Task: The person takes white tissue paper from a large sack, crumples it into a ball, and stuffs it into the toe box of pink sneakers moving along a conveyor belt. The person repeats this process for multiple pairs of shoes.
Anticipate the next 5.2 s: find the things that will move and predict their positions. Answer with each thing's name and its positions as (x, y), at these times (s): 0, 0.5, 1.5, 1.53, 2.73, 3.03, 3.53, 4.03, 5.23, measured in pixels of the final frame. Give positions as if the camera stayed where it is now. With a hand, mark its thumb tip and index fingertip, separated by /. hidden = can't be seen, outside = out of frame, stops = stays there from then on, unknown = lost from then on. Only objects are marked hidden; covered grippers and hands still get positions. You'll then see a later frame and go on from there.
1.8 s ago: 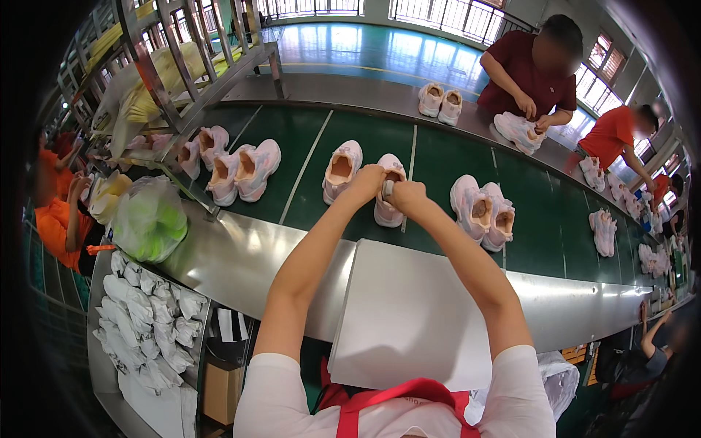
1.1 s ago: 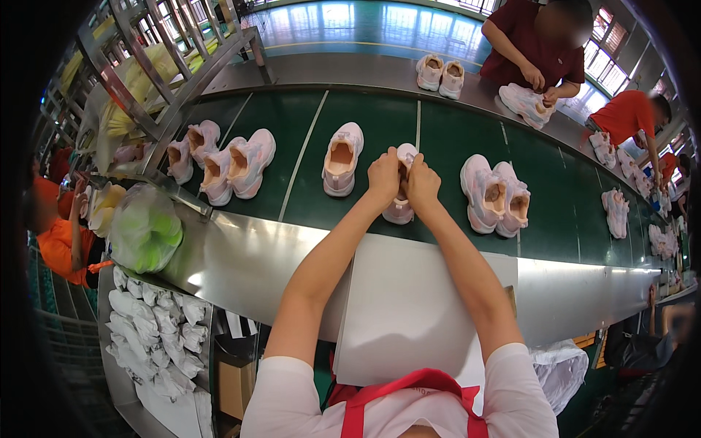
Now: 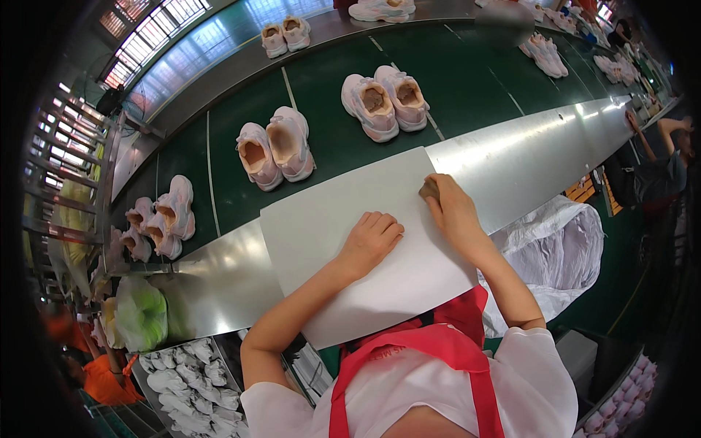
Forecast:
brown rubber block: (430, 191) (393, 192) (390, 214) stops
white paper sheet: (367, 246) (355, 279) (348, 287) (347, 287) (360, 293) (371, 299) (375, 311) (318, 266) (354, 226)
white tissue paper: hidden hidden hidden hidden (487, 283) (534, 274) (311, 220) (277, 203) hidden
left hand: (396, 238)/(399, 231) (375, 235)/(374, 239) (359, 237)/(352, 237) (359, 237)/(351, 237) (363, 238)/(357, 239) (361, 248)/(358, 252) (348, 276)/(330, 281) (292, 231)/(277, 227) (297, 269)/(321, 240)
right hand: (431, 203)/(431, 186) (403, 200)/(406, 183) (519, 263)/(524, 261) (518, 262)/(524, 261) (475, 291)/(477, 288) (558, 264)/(554, 280) (365, 290)/(367, 275) (337, 314)/(336, 218) (370, 218)/(375, 199)

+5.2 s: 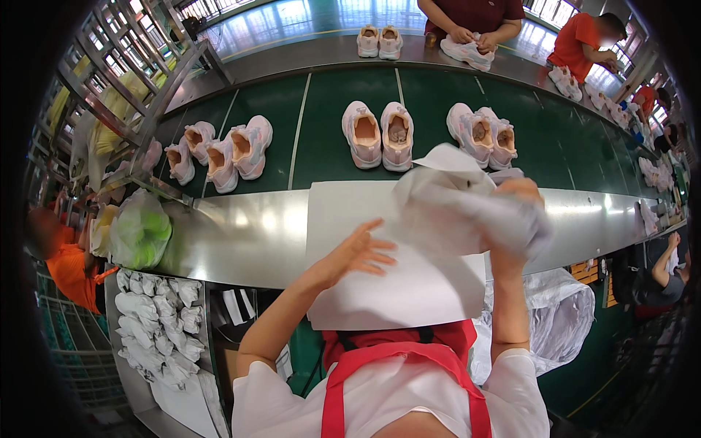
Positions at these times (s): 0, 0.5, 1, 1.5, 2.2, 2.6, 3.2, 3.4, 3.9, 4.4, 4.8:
pink sneaker: (361, 135) (361, 135) (361, 135) (361, 135) (361, 135) (374, 139) (381, 140) (374, 143) (381, 144) (379, 138) (379, 132)
white paper sheet: (466, 208) (372, 276) (395, 210) (365, 188) (339, 180) (393, 136) (385, 129) (376, 136) stops
white paper sheet: (383, 263) (383, 263) (383, 263) (383, 263) (383, 263) (383, 263) (383, 263) (383, 263) (383, 263) (383, 263) (371, 256)
left hand: (375, 235)/(387, 222) (398, 202)/(402, 211) (396, 222)/(392, 202) (325, 170)/(346, 156) (318, 142)/(330, 157) (374, 117)/(370, 110) (380, 113)/(378, 115) (374, 127)/(373, 124) (375, 121)/(376, 117) (377, 124)/(379, 108) (401, 249)/(407, 245)
right hand: (479, 207)/(492, 193) (379, 288)/(375, 275) (390, 231)/(398, 189) (358, 227)/(373, 192) (342, 213)/(357, 181) (399, 155)/(413, 138) (375, 133)/(378, 131) (378, 133)/(385, 119) (381, 126)/(379, 117) (397, 148)/(399, 126) (431, 233)/(440, 222)

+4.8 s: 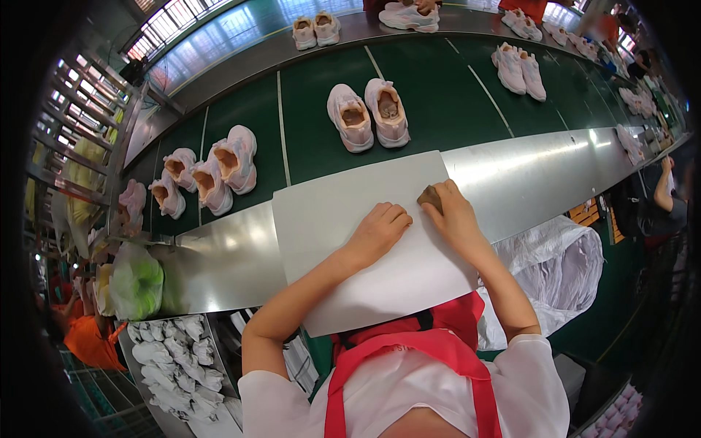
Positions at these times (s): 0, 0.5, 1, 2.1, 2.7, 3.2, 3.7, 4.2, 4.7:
white paper sheet: (372, 243) (373, 276) (353, 283) (335, 282) (336, 284) (337, 286) (337, 288) (340, 271) (366, 259)
white tissue paper: hidden hidden hidden hidden hidden hidden (515, 283) (499, 276) (518, 280)
left hand: (403, 229)/(409, 224) (380, 228)/(390, 226) (382, 228)/(387, 227) (371, 228)/(371, 229) (373, 228)/(372, 227) (373, 230)/(372, 230) (373, 231)/(372, 230) (365, 226)/(364, 216) (384, 224)/(381, 221)
right hand: (430, 205)/(437, 192) (421, 204)/(427, 192) (530, 261)/(530, 258) (528, 276)/(533, 277) (527, 278)/(532, 280) (525, 279)/(528, 280) (520, 280)/(525, 280) (502, 289)/(505, 287) (516, 284)/(520, 286)

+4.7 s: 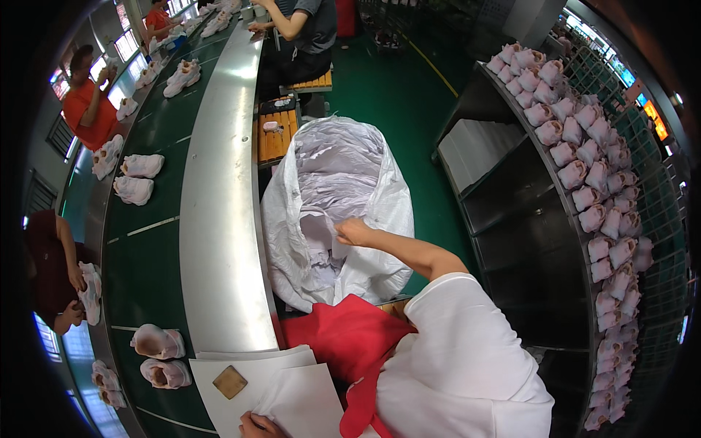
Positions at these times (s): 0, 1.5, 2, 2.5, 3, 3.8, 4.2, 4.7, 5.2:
pink sneaker: (162, 409) (162, 409) (162, 409) (162, 409) (162, 409) (162, 409) (162, 409) (173, 376) (173, 370)
white paper sheet: (296, 403) outside (191, 399) (256, 391) (192, 358) (192, 400) (177, 385) (164, 378) (170, 373)
white tissue paper: (332, 235) hidden hidden (196, 384) hidden hidden hidden hidden hidden
right hand: (335, 238)/(339, 233) outside outside/(159, 415) (277, 408)/(279, 422) (201, 377)/(178, 360) (220, 411)/(185, 396) (200, 386)/(175, 376) (173, 378)/(157, 369) (173, 372)/(167, 363)

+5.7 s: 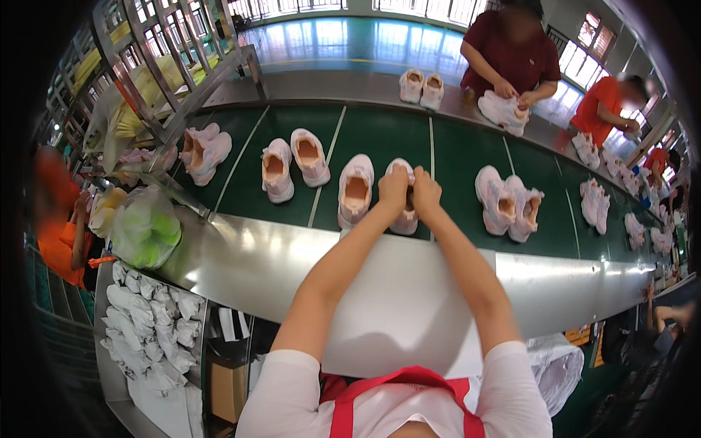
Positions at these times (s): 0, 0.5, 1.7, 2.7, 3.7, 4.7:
pink sneaker: (402, 197) (433, 202) stops
pink sneaker: (355, 191) (377, 191) (403, 200) stops
brown rubber block: (481, 293) (478, 293) (455, 289) stops
white paper sheet: (415, 204) (438, 216) stops
white paper sheet: (407, 307) (407, 307) (431, 351) (406, 343) (456, 358) (402, 373)
white tissue paper: hidden hidden hidden (503, 378) (584, 351) hidden
left hand: (404, 183)/(403, 176) (374, 196)/(368, 179) (428, 297)/(428, 299) (418, 291)/(418, 290) (432, 323)/(437, 324) (424, 313)/(436, 251)
right hand: (414, 190)/(418, 178) (477, 294)/(495, 274) (518, 338)/(520, 335) (500, 379)/(509, 379) (564, 353)/(569, 346) (390, 349)/(414, 270)

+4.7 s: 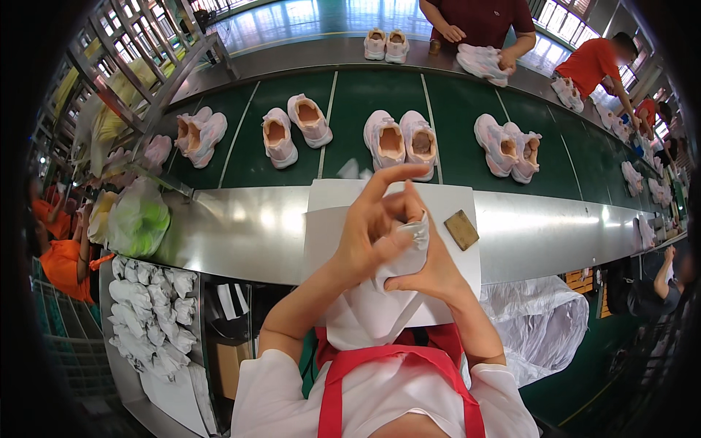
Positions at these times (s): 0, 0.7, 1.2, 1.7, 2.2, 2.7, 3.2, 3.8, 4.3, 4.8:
pink sneaker: (384, 141) (384, 141) (384, 141) (384, 141) (384, 141) (389, 150) (389, 153) (394, 155) (397, 146) (397, 146)
pink sneaker: (310, 120) (310, 120) (310, 120) (310, 120) (310, 120) (310, 120) (310, 120) (310, 120) (319, 120) (320, 132)
brown rubber block: (461, 230) (461, 230) (461, 230) (461, 230) (461, 230) (461, 230) (461, 230) (461, 230) (438, 226) (441, 230)
white paper sheet: (383, 279) (399, 276) (389, 261) (373, 198) (353, 197) (408, 153) (392, 146) (398, 145) stops
left hand: (412, 235)/(417, 169) (355, 207)/(393, 221) (412, 221)/(415, 228) (382, 184)/(372, 167) (342, 152)/(352, 170) (388, 129)/(381, 117) (397, 130)/(391, 131) (397, 136)/(395, 127) (331, 138)/(325, 127) (391, 247)/(401, 237)
right hand: (385, 285)/(400, 200) (405, 301)/(398, 286) (382, 297)/(376, 276) (377, 240)/(413, 177) (352, 232)/(369, 188) (414, 177)/(430, 162) (403, 154)/(405, 151) (405, 137)/(405, 126) (430, 226)/(442, 204) (437, 235)/(443, 227)

